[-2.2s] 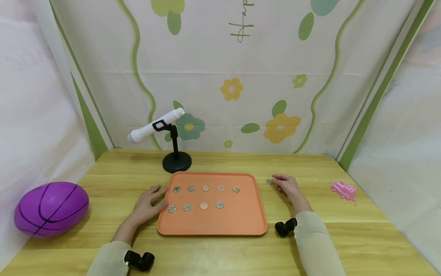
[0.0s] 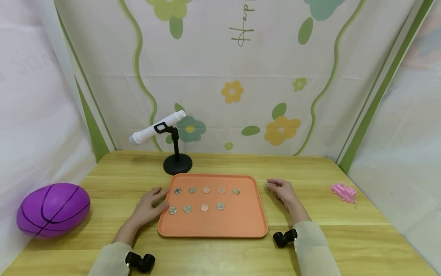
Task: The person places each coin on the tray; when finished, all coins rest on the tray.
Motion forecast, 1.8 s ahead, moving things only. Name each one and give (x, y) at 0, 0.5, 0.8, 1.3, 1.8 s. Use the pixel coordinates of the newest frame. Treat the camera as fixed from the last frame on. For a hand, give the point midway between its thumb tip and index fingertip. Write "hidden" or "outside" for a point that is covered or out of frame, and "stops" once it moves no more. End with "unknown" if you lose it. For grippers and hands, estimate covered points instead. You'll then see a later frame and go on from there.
small round coin: (267, 184) (250, 185) (240, 195) (238, 205) (237, 207)
right hand: (267, 183) (252, 184) (243, 193) (239, 204) (239, 206)

